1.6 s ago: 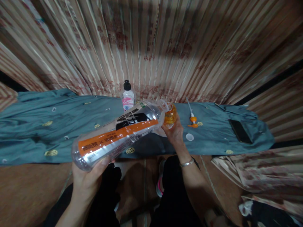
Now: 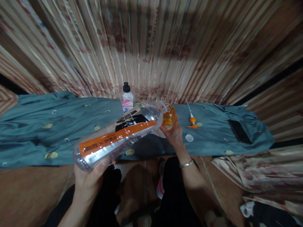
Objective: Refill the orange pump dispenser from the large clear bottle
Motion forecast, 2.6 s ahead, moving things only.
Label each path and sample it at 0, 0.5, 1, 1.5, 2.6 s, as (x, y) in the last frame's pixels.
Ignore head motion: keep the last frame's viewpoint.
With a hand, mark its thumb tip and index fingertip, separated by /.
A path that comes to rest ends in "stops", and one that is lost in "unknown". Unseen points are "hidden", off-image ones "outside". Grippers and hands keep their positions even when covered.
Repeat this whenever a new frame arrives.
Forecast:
large clear bottle with orange label: (118, 137) (118, 137) (119, 137) (120, 137) (123, 132)
left hand: (111, 155)/(107, 141) (110, 154)/(107, 141) (110, 154)/(106, 140) (111, 154)/(106, 142) (112, 149)/(108, 136)

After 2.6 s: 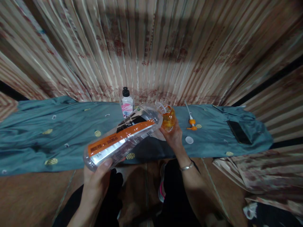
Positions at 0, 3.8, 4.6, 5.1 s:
large clear bottle with orange label: (124, 137) (127, 134) (129, 134) (121, 136)
orange dispenser bottle: (169, 119) (165, 118) (164, 118) (162, 119)
left hand: (113, 154)/(108, 141) (116, 156)/(108, 138) (116, 152)/(114, 141) (104, 154)/(100, 138)

